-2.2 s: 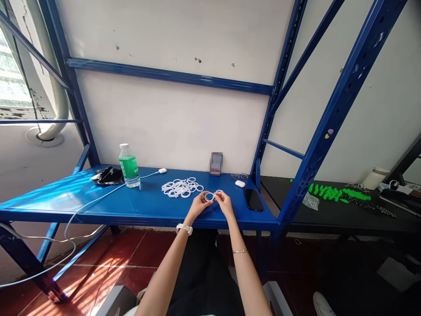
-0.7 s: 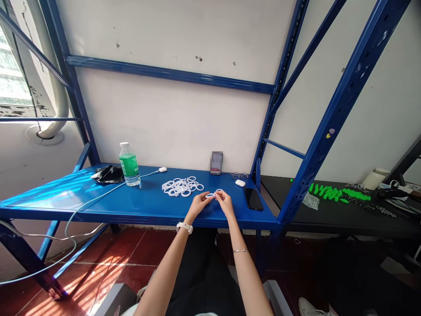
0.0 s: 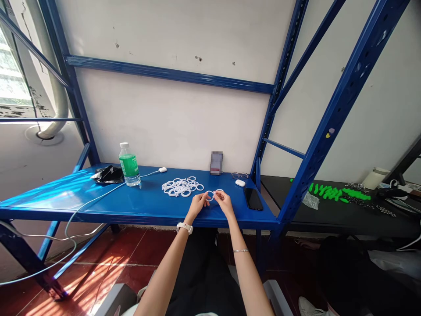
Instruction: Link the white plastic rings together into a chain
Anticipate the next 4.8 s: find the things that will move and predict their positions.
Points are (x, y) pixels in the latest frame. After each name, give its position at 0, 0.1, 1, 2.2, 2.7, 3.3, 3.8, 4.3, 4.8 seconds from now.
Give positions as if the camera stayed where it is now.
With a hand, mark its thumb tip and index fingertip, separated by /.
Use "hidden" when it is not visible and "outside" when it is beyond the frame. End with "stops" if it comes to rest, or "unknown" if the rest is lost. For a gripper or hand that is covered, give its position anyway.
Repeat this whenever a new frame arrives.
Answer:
white plastic ring: hidden hidden hidden (251, 215) (251, 215) (237, 210) (204, 198) (208, 195) (208, 196)
left hand: (209, 191)/(211, 200) (209, 191)/(211, 200) (214, 198)/(211, 193) (211, 196)/(208, 190) (209, 192)/(209, 199) (208, 191)/(208, 199) (202, 188)/(204, 195) (208, 191)/(208, 198) (208, 191)/(207, 200)
right hand: (214, 194)/(213, 193) (213, 194)/(212, 192) (215, 193)/(216, 195) (247, 213)/(243, 210) (218, 197)/(217, 197) (235, 211)/(237, 217) (204, 201)/(203, 202) (211, 197)/(211, 191) (212, 194)/(212, 191)

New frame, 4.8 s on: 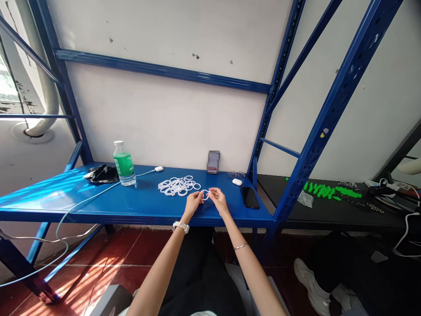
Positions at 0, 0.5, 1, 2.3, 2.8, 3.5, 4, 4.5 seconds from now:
left hand: (205, 190)/(204, 199) (211, 196)/(208, 190) stops

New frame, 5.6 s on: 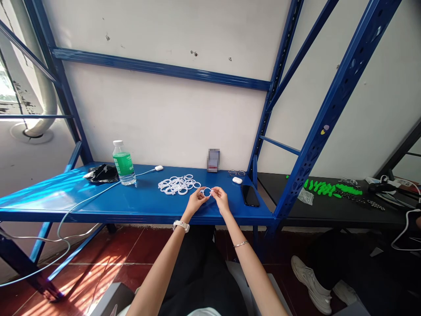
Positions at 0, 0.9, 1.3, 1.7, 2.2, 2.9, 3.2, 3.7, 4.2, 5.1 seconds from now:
left hand: (210, 196)/(208, 188) (210, 195)/(208, 189) (211, 194)/(209, 195) (210, 194)/(208, 196) (209, 192)/(208, 198) (206, 190)/(205, 198) (206, 190)/(206, 197) (211, 194)/(209, 191) stops

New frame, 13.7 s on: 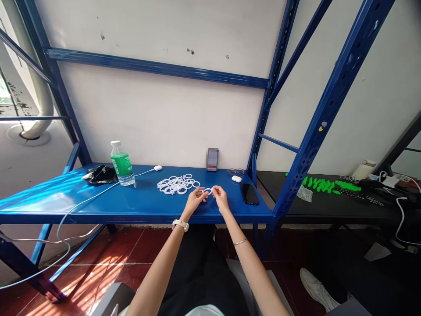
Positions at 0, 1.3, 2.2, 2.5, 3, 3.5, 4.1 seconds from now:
white plastic ring: (207, 191) (207, 191) (207, 192) (220, 189) (221, 191) (224, 193) (224, 193)
left hand: (209, 191)/(207, 189) (210, 193)/(207, 190) (210, 193)/(208, 191) (203, 189)/(202, 188) (204, 192)/(202, 197) (204, 189)/(203, 193) (207, 192)/(206, 188)
right hand: (212, 188)/(212, 190) (210, 189)/(209, 188) (211, 188)/(210, 189) (220, 185)/(219, 187) (221, 190)/(222, 187) (210, 192)/(208, 188) (209, 189)/(209, 190)

